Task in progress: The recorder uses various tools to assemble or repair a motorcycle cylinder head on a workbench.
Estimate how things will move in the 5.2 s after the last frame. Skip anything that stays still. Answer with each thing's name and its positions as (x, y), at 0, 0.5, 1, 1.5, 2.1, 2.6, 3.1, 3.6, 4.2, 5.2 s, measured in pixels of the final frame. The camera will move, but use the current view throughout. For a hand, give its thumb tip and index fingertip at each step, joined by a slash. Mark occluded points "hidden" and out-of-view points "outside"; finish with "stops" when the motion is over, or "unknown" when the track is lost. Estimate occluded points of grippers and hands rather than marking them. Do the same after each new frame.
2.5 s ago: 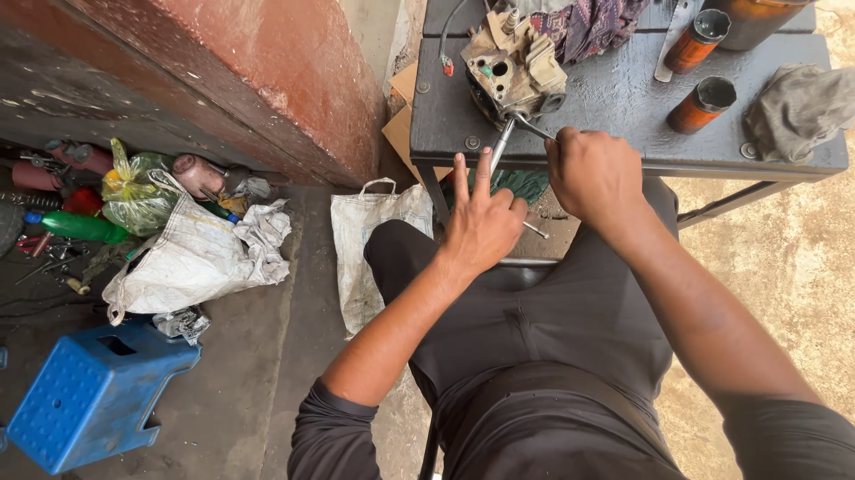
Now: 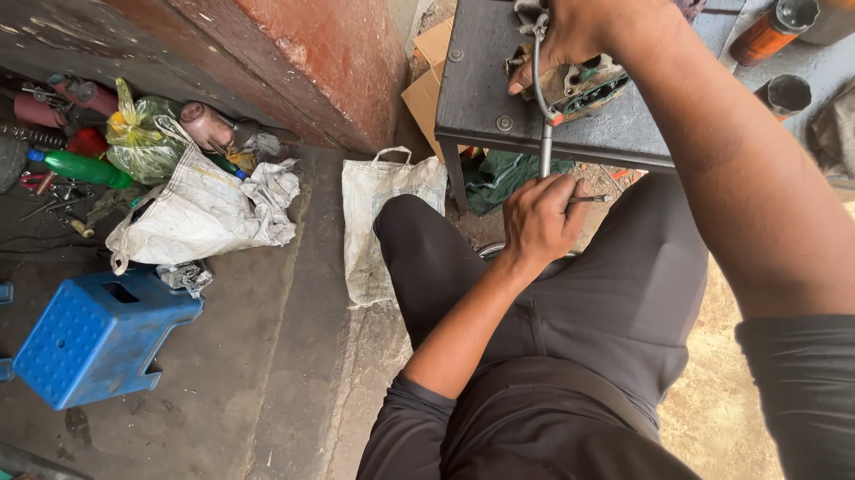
motorcycle cylinder head: (572, 83) (566, 85) (574, 80) (568, 79) (567, 86) (568, 87) (581, 77) (597, 64) stops
T-handle socket wrench: (546, 160) (543, 159) (554, 158) (533, 141) (531, 149) (539, 152) (543, 146) (556, 151) (546, 161) (545, 161)
silver open-end spanner: (537, 7) outside (515, 4) outside (515, 3) (513, 9) (542, 130) (563, 222) (499, 159) (516, 139)
left hand: (586, 188)/(566, 204) (583, 186)/(565, 201) (602, 182)/(575, 206) (562, 164)/(536, 190) (556, 173)/(531, 202) (575, 177)/(549, 201) (525, 179)/(538, 185) (515, 195)/(510, 169) (503, 192)/(510, 185) (496, 163)/(500, 152)
right hand: (518, 96)/(563, 22) (519, 95)/(564, 4) (517, 103)/(560, 12) (514, 100)/(557, 6) (515, 95)/(554, 13) (523, 102)/(547, 14) unknown

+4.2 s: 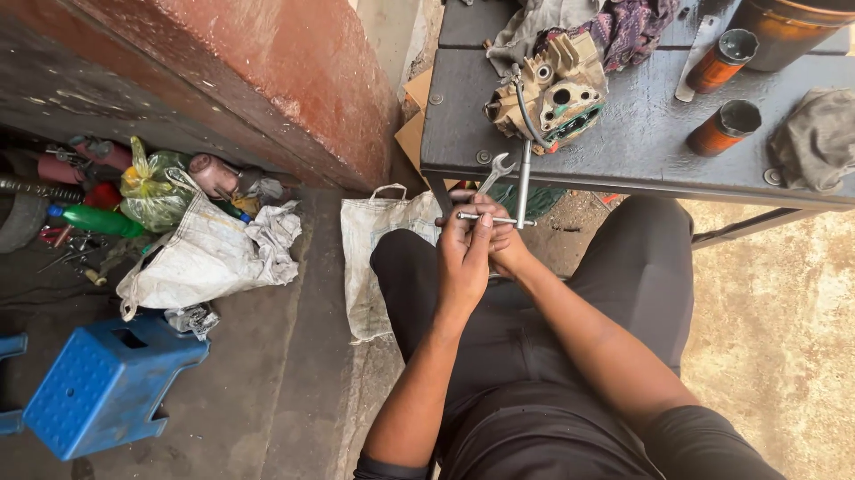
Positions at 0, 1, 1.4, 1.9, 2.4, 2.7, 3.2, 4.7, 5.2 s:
motorcycle cylinder head: (550, 91) (550, 91) (550, 91) (550, 91) (550, 91) (550, 91) (550, 91) (550, 91) (567, 103)
T-handle socket wrench: (524, 187) (528, 187) (534, 178) (534, 180) (533, 191) (537, 188) (536, 189) (553, 186) (553, 180)
silver open-end spanner: (485, 187) (495, 168) (501, 172) (504, 168) (502, 169) (502, 168) (514, 161) (527, 156) (526, 152)
left hand: (485, 217)/(492, 211) (478, 191)/(482, 180) (481, 193)/(478, 176) (486, 193)/(486, 177) (478, 199)/(477, 180) (477, 194)/(480, 172) (491, 189)/(509, 157) (502, 184)/(518, 149) (523, 161)/(506, 171)
right hand: (477, 203)/(456, 198) (508, 203)/(502, 191) (487, 222)/(531, 160) (579, 188)/(554, 209) (592, 218)/(580, 221) (540, 240)/(575, 205) (505, 228)/(518, 225) (529, 217)/(542, 227) (528, 210)/(542, 230)

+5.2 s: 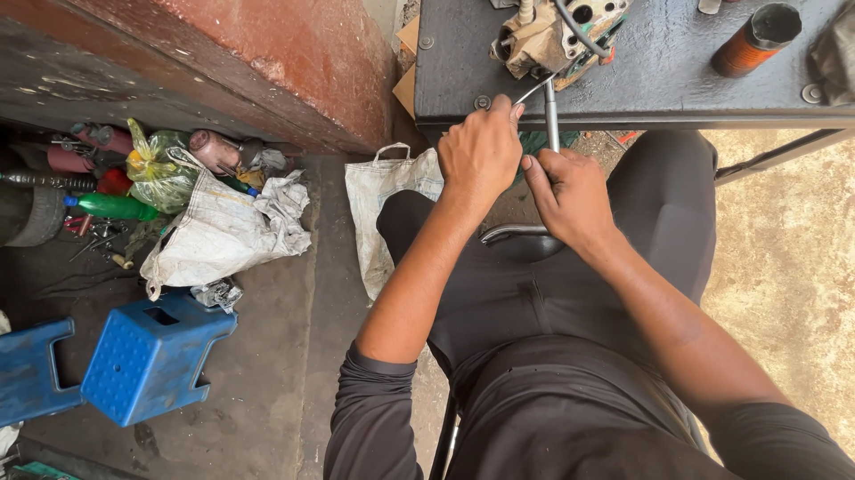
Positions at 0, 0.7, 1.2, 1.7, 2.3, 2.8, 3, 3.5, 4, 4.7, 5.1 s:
left hand: (518, 107)/(502, 121) (516, 116)/(496, 130) (522, 113)/(500, 130) (514, 107)/(493, 119) (519, 105)/(500, 116) (524, 110)/(504, 121) (524, 101)/(514, 118) (525, 103)/(521, 122) (522, 106)/(529, 129) stops
right hand: (526, 162)/(545, 182) (523, 169)/(538, 183) (524, 172)/(538, 185) (525, 166)/(542, 183) (538, 155)/(547, 179) (534, 158)/(545, 175) (534, 157)/(544, 175) (534, 157)/(544, 174) (528, 159)/(544, 179) (531, 158)/(536, 186) (544, 151)/(552, 184)

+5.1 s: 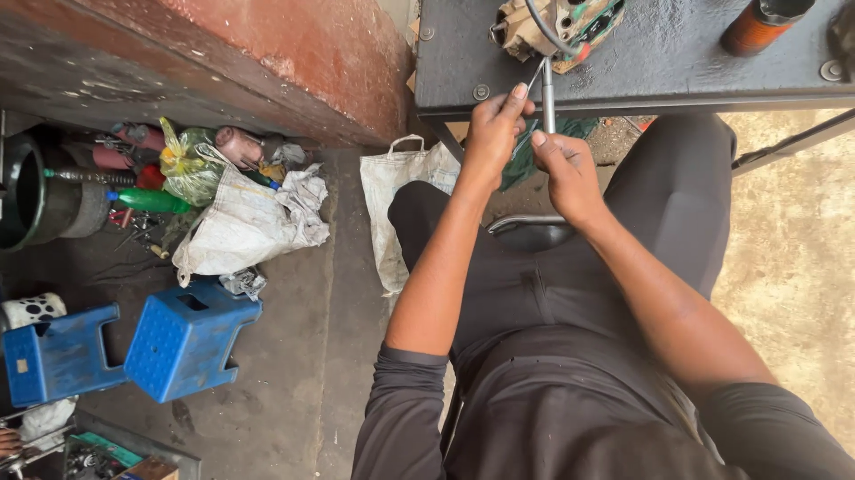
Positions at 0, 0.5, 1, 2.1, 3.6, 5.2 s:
motorcycle cylinder head: (558, 24) (576, 8) (574, 8) outside outside hidden
T-handle socket wrench: (549, 104) (557, 102) (553, 104) (571, 99) (565, 97) (560, 126)
silver open-end spanner: (532, 81) (543, 75) (535, 75) (452, 59) stops
left hand: (521, 87)/(529, 116) (535, 81)/(533, 111) (530, 79)/(524, 109) outside outside unknown
right hand: (541, 136)/(551, 170) (532, 140)/(553, 165) (533, 140)/(547, 165) (555, 166)/(571, 153) (567, 142)/(578, 144) (550, 160)/(574, 163)

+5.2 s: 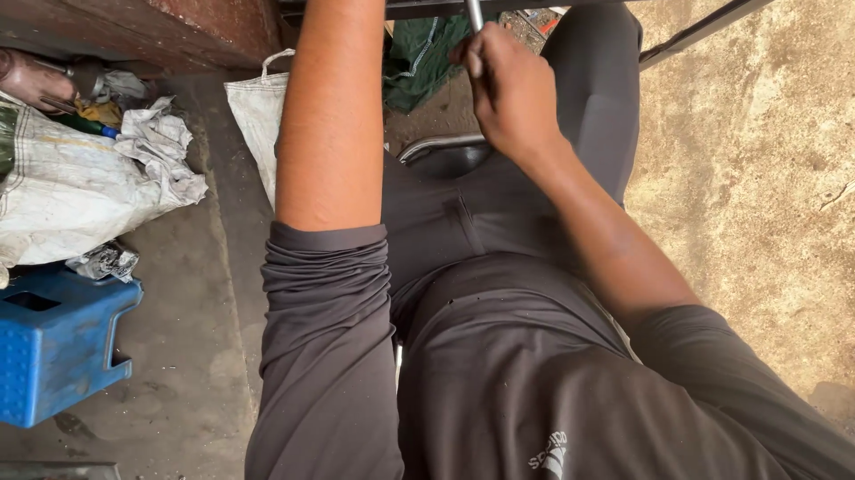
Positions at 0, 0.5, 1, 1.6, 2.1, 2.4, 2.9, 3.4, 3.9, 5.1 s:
T-handle socket wrench: (474, 16) (479, 10) outside outside outside outside (494, 4) (471, 10) outside outside
right hand: (464, 62)/(493, 64) (462, 86)/(466, 58) (496, 61)/outside (500, 50)/(476, 55) (476, 64)/(469, 40) (477, 63)/(487, 55) (514, 35)/(498, 60) (517, 34)/(495, 75) (501, 42)/(479, 77) (464, 78)/(488, 21)

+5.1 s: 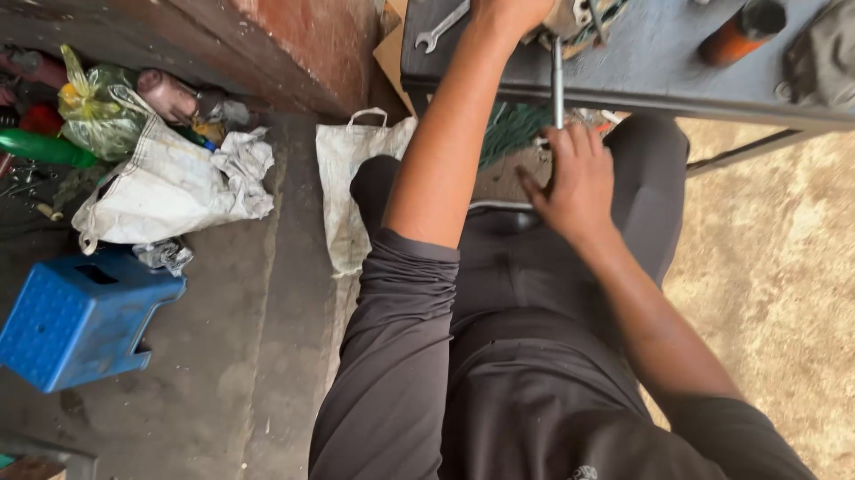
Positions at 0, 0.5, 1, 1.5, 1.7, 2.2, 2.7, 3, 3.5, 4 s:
T-handle socket wrench: (557, 85) (535, 125) (552, 112) (545, 130) (547, 124) (550, 127) (544, 123) (538, 118) (545, 115) (545, 125)
right hand: (517, 175)/(543, 137) (555, 197)/(532, 174) (518, 211)/(565, 142) (524, 216)/(540, 155) (517, 232)/(544, 157) (553, 194)/(566, 162) (543, 217)/(572, 137) (536, 213)/(572, 140) (516, 213)/(521, 175) (530, 212)/(561, 152)

